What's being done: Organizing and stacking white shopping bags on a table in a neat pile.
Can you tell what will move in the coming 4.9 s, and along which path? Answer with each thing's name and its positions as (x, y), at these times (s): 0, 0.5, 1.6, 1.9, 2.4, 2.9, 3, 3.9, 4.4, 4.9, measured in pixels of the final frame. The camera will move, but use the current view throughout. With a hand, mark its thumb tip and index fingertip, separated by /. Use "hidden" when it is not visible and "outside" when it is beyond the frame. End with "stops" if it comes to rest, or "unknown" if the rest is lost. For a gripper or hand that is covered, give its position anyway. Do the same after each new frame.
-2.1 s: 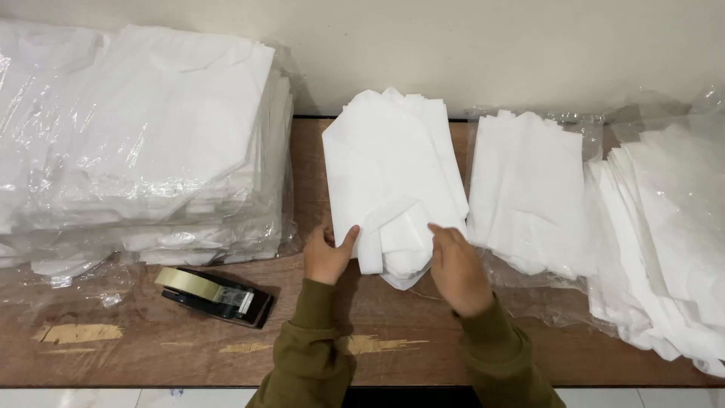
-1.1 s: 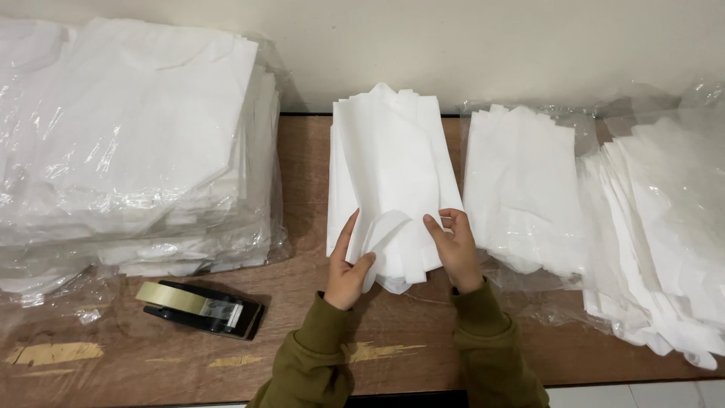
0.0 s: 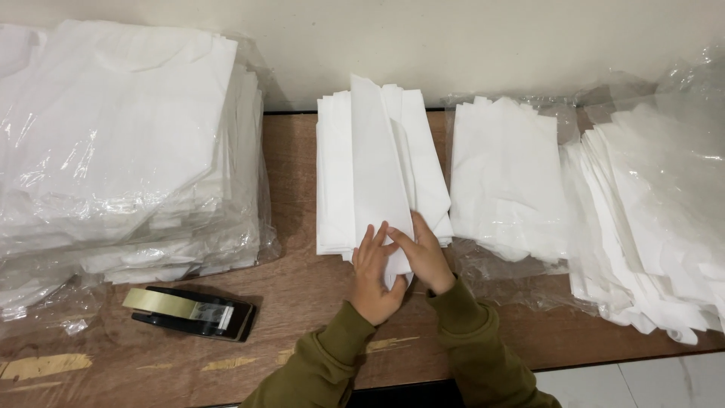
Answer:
white non-woven shopping bag: (381, 181) (407, 160) (559, 360) (563, 355) (591, 353) (536, 318) (535, 311) (530, 184) (515, 185) (520, 186)
left hand: (400, 276)/(403, 249) (428, 296)/(409, 286) (514, 268)/(530, 246) (467, 247)/(518, 238) (470, 269)/(535, 248) (459, 259)/(538, 243) (458, 260)/(540, 246) (481, 285)/(537, 253) (493, 283)/(540, 255) (481, 278)/(535, 251)
right hand: (399, 228)/(403, 211) (437, 240)/(424, 214) outside outside outside/(624, 403) outside/(543, 377) outside/(539, 368) (506, 235)/(527, 211) (553, 227)/(554, 220) (524, 255)/(528, 232)

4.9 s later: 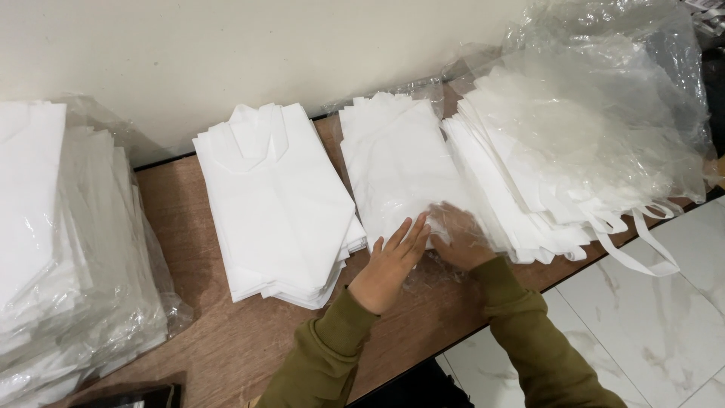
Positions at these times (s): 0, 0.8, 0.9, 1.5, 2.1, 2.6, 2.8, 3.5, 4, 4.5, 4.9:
white non-woven shopping bag: (274, 202) (274, 202) (274, 202) (274, 202) (274, 202) (274, 202) (275, 210) (271, 221) (279, 224) (276, 214) (287, 209)
left hand: (393, 271)/(429, 230) (405, 282)/(437, 249) (411, 284)/(436, 249) (410, 290)/(436, 246) (398, 296)/(426, 255) (253, 258)/(212, 261) (243, 269)/(213, 265) (221, 277)/(200, 261) (244, 285)/(227, 256) (303, 296)/(288, 250) (286, 290)/(289, 288)
right hand: (431, 233)/(428, 211) (418, 219)/(396, 212) (404, 237)/(386, 211) (416, 237)/(414, 229) (405, 308)/(392, 306) (311, 232)/(325, 217) (309, 236)/(337, 209) (312, 236)/(338, 220) (309, 227)/(331, 200) (273, 260)/(285, 234) (315, 249)/(306, 233)

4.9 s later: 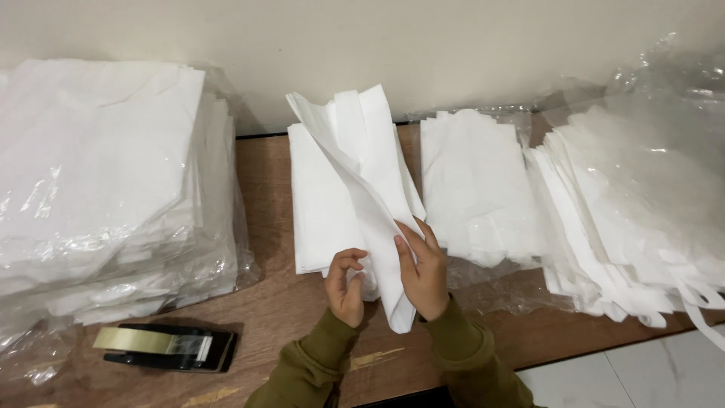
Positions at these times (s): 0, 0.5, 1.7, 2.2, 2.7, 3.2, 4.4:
white non-woven shopping bag: (374, 198) (449, 349) (541, 276) (500, 216) (487, 198) (479, 194) (479, 181)
left hand: (356, 272)/(360, 271) (452, 296)/(461, 276) (452, 282)/(500, 247) (461, 276)/(501, 251) (472, 288)/(503, 271) (480, 282)/(500, 264) (456, 290)/(500, 264)
right hand: (400, 239)/(393, 223) outside/(573, 404) (574, 365)/(570, 341) (511, 275)/(511, 259) (483, 226)/(508, 212) (518, 233)/(530, 215) (455, 221)/(473, 203)

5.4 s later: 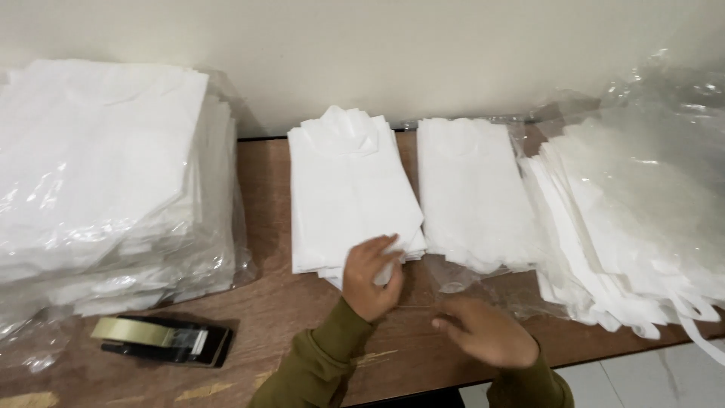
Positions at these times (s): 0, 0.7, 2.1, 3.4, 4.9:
white non-woven shopping bag: (353, 193) (353, 193) (357, 212) (387, 198) (547, 338)
left hand: (394, 266)/(403, 256) (325, 242)/(294, 234) (320, 263)/(306, 230) (376, 286)/(389, 294) (441, 273)/(507, 243)
right hand: (428, 313)/(422, 300) (375, 228)/(408, 211) (391, 224)/(409, 217) (433, 252)/(425, 237) outside/(610, 405)

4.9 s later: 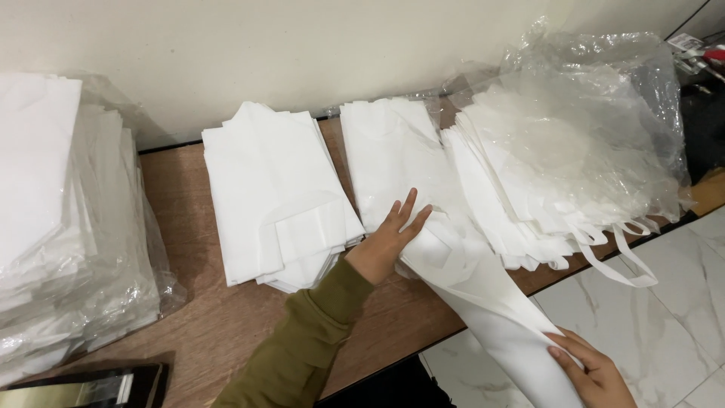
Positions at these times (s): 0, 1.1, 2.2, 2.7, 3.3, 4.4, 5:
white non-woven shopping bag: (481, 289) (462, 236) (402, 191) (409, 202) (397, 173) (394, 167) (398, 166)
left hand: (377, 250)/(430, 210) (378, 250)/(429, 209) (400, 270)/(436, 226) (402, 274)/(431, 219) (402, 270)/(437, 227) (399, 269)/(435, 225) (396, 268)/(437, 222)
right hand: (554, 351)/(537, 334) (509, 309)/(504, 289) (429, 213)/(425, 213) (450, 221)/(445, 221) (433, 176)/(433, 167) (380, 209)/(396, 181) (381, 232)/(383, 210)

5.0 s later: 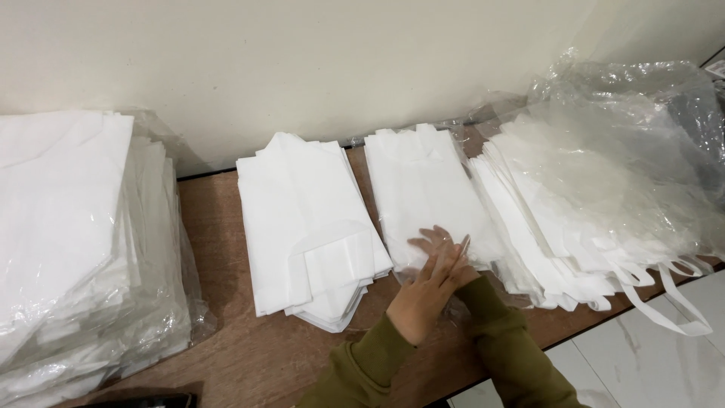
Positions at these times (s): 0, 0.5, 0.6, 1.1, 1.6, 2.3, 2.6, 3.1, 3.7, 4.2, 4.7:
white non-woven shopping bag: (428, 198) (432, 189) (431, 187) (399, 210) stops
white non-woven shopping bag: (310, 227) (310, 227) (310, 227) (310, 227) (306, 228) (302, 235) (313, 233) (328, 215) (466, 224) (488, 366) (534, 347)
clear plastic packaging sleeve: (431, 207) (434, 201) (433, 199) (427, 209) (427, 209) (427, 209) (427, 209) (427, 209) (406, 251) (435, 204) (435, 203)
left hand: (426, 303)/(470, 258) (430, 301)/(463, 261) (427, 297)/(464, 264) (277, 258)/(253, 252) (259, 291)/(249, 284) (260, 293)/(228, 279) (296, 311)/(278, 259) (345, 321)/(331, 265) (418, 313)/(428, 314) (421, 267)/(461, 235) (419, 252)/(474, 221)
right hand: (408, 263)/(410, 239) (406, 256)/(403, 236) (405, 254)/(404, 237) (370, 323)/(362, 317) (363, 262)/(373, 246) (350, 264)/(369, 245) (345, 264)/(351, 233) (331, 282)/(328, 263) (528, 338)/(513, 318) outside outside

